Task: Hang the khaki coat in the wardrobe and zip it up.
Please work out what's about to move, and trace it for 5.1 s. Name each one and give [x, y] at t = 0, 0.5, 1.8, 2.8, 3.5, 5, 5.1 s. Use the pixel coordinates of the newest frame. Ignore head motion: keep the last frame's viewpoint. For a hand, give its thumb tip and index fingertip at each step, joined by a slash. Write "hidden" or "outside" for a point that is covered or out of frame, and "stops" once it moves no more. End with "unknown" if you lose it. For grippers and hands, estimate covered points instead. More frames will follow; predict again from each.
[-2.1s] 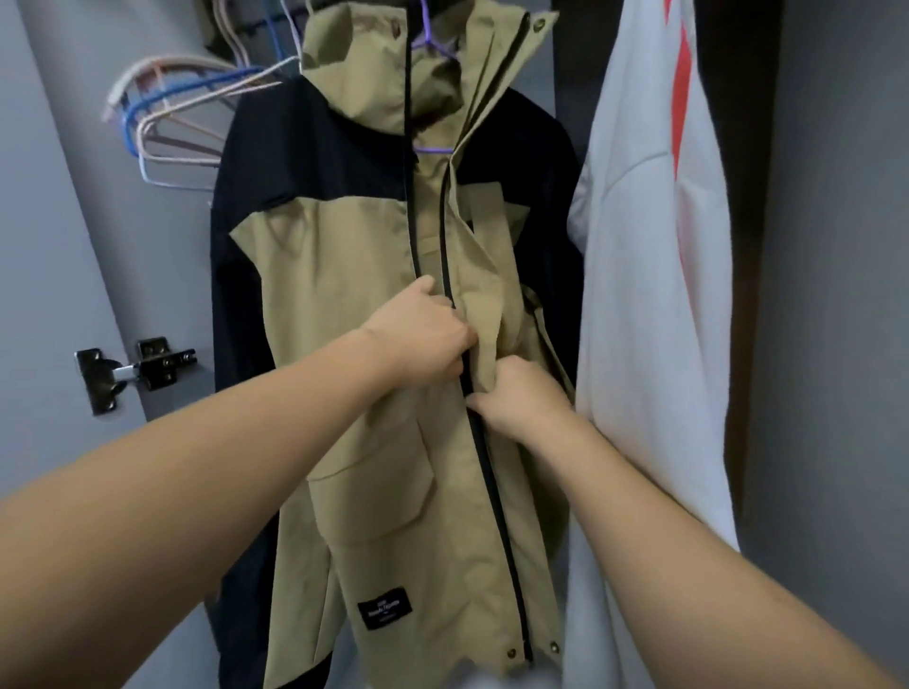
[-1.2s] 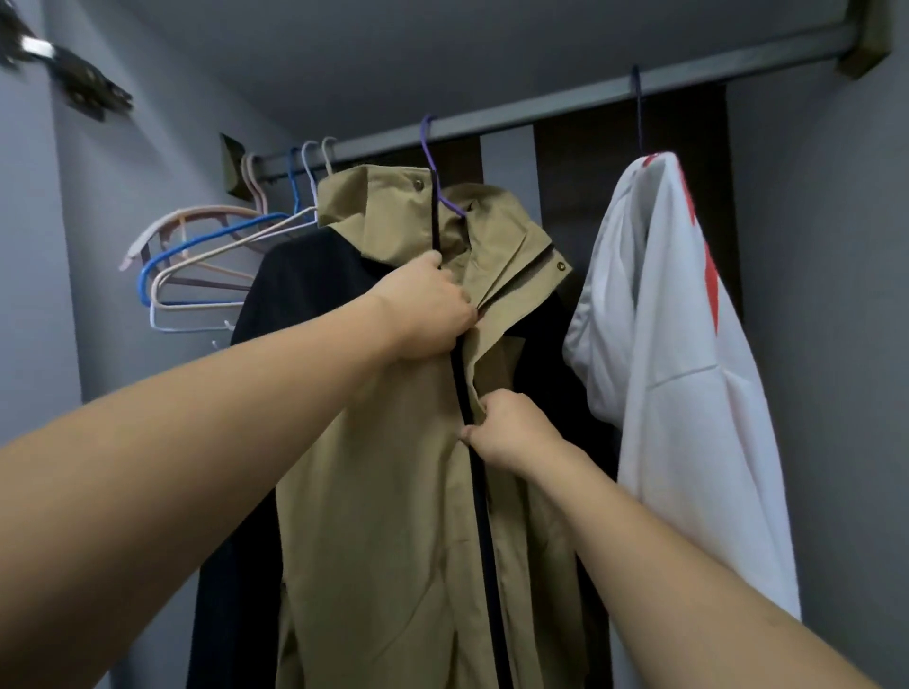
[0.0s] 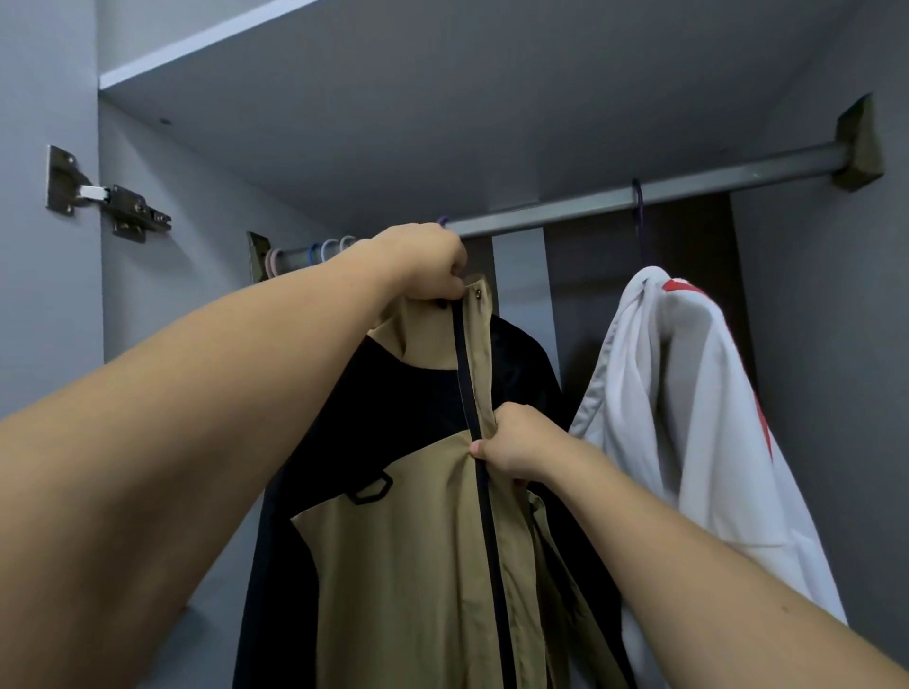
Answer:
khaki and black coat: [430, 528] [423, 522] [417, 531] [426, 602] [405, 661] outside outside
left hand: [454, 283]/[437, 284] [425, 293]/[417, 303] [452, 302]/[427, 309] [436, 471]/[447, 416] outside outside outside
right hand: [468, 439]/[487, 437] [464, 299]/[483, 325] [451, 347]/[440, 318] [467, 507]/[493, 448] outside outside outside

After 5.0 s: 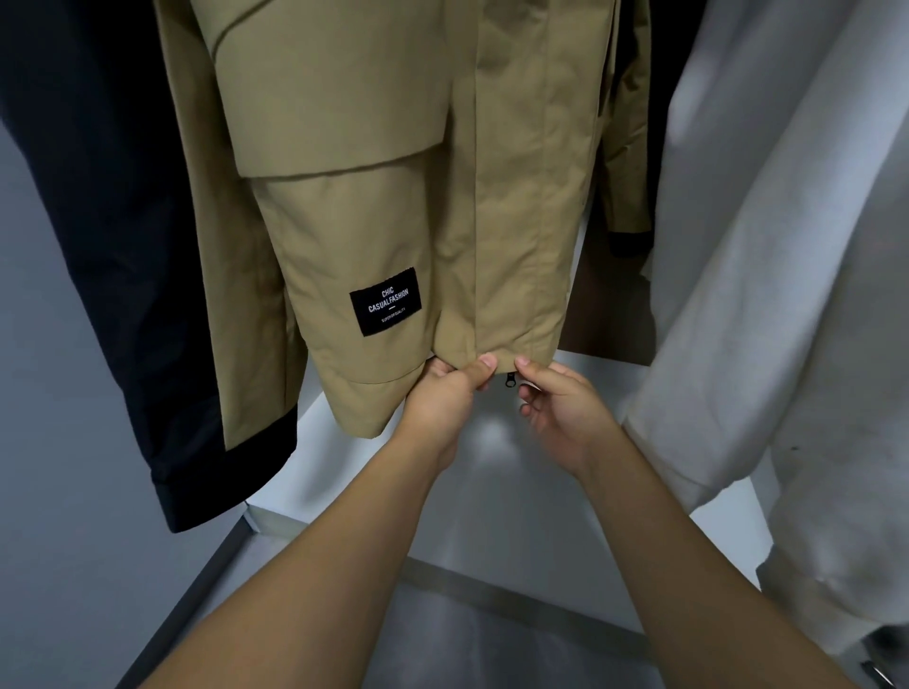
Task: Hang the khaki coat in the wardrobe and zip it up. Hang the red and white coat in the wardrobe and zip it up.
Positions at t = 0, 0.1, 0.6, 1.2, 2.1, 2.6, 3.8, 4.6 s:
khaki and black coat: [376, 163] [377, 159] [415, 27] [432, 114] stops
left hand: [491, 358]/[490, 356] [488, 356]/[489, 359] [494, 208]/[491, 250] unknown
right hand: [513, 363]/[512, 363] [518, 363]/[516, 363] [567, 174]/[566, 186] unknown

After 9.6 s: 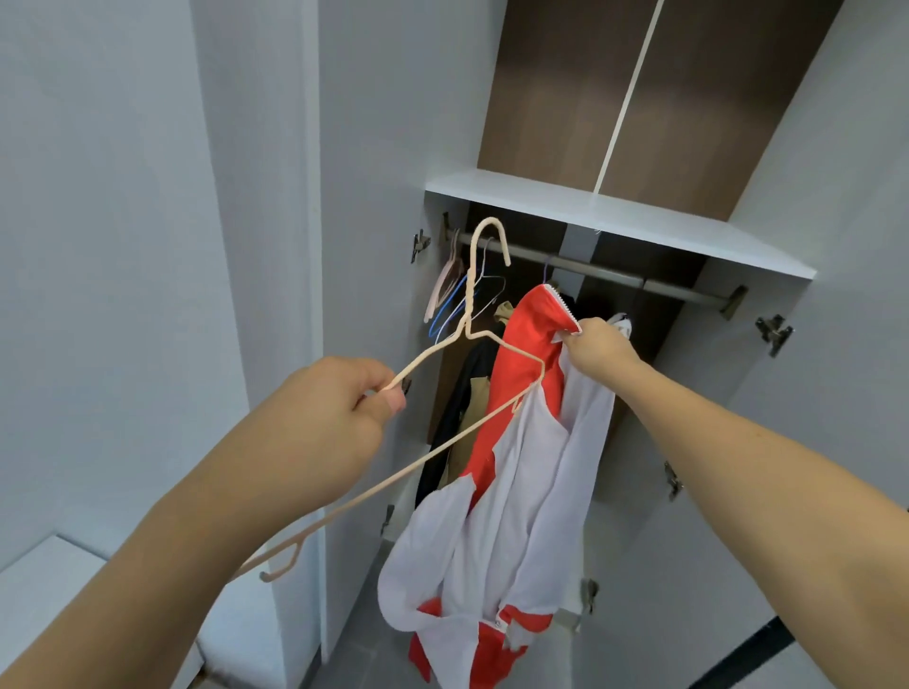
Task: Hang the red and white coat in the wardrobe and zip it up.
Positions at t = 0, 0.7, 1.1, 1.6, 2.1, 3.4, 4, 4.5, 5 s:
red and white coat: [511, 490] [460, 458] [507, 470] [656, 434] [613, 439] [651, 441] [644, 388] [618, 383] [610, 398]
cream hanger: [447, 384] [411, 372] [513, 293] [657, 226] [644, 331] [697, 328] [675, 291] [648, 310] [646, 319]
left hand: [391, 382]/[401, 411] [387, 370]/[403, 387] [363, 383]/[324, 333] [559, 464]/[560, 449] [502, 293]/[502, 293] [663, 360]/[665, 362] unknown
right hand: [564, 326]/[566, 348] [491, 315]/[481, 299] [563, 266]/[577, 275] [744, 196]/[746, 204] [705, 288]/[711, 305] [696, 344]/[688, 355] [684, 321]/[681, 326] [656, 351]/[646, 352] [627, 391]/[633, 395]

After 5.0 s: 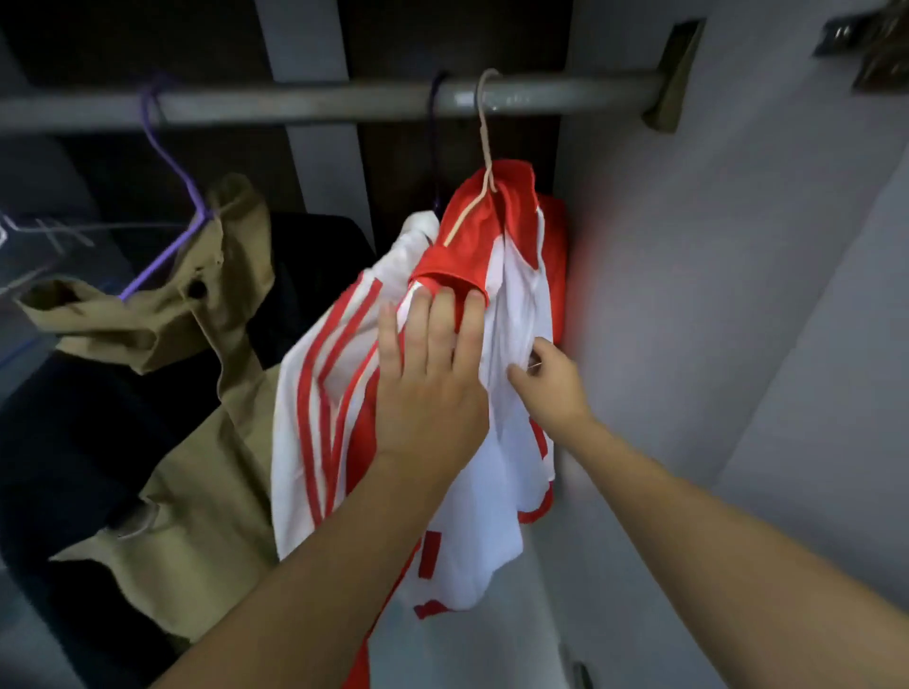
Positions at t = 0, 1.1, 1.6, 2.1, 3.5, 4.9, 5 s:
red and white coat: [483, 412] [437, 452] [433, 493] [449, 520] [457, 533] [448, 512] [452, 504]
left hand: [456, 368]/[462, 295] [467, 560]/[474, 546] [471, 581]/[461, 580] [507, 614]/[501, 582] [533, 601]/[542, 621] [508, 561]/[509, 562] [502, 542]/[503, 535]
right hand: [516, 371]/[530, 375] [503, 529]/[498, 533] [512, 554]/[509, 561] [534, 591]/[526, 586] [543, 602]/[542, 593] [539, 581]/[532, 570] [541, 581]/[537, 574]

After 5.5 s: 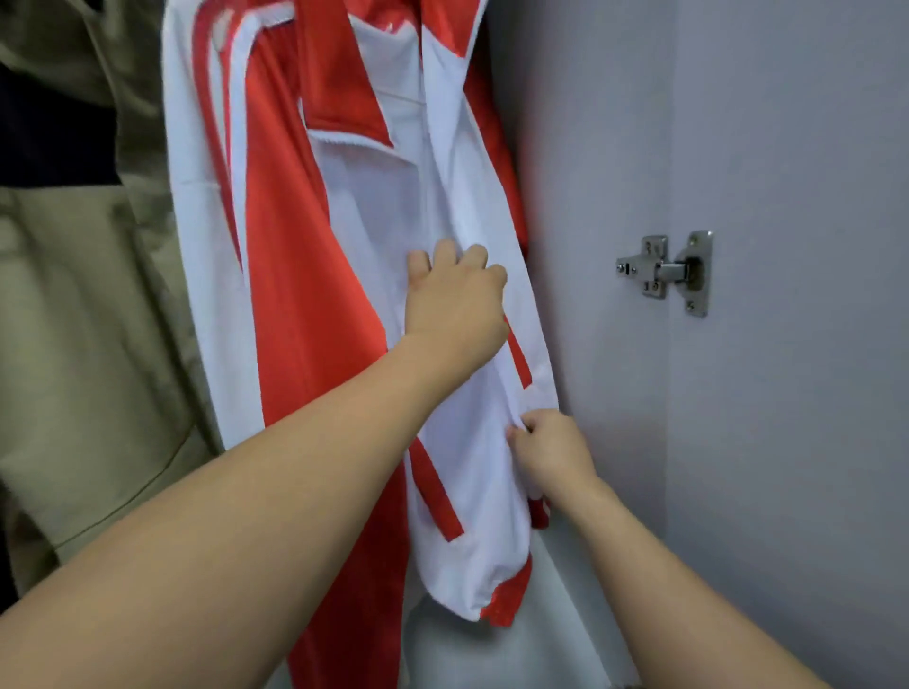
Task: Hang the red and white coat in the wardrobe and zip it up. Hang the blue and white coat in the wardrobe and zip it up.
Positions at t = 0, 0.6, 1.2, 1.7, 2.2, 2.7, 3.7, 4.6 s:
red and white coat: [412, 313] [411, 275] [419, 256] [386, 217] [386, 224] outside hidden hidden
left hand: [476, 298]/[483, 290] [420, 79]/[431, 66] outside outside outside outside unknown
right hand: [514, 427]/[535, 444] [496, 303]/[503, 300] [465, 218]/[461, 216] [416, 105]/[408, 113] [411, 105]/[416, 117] outside unknown

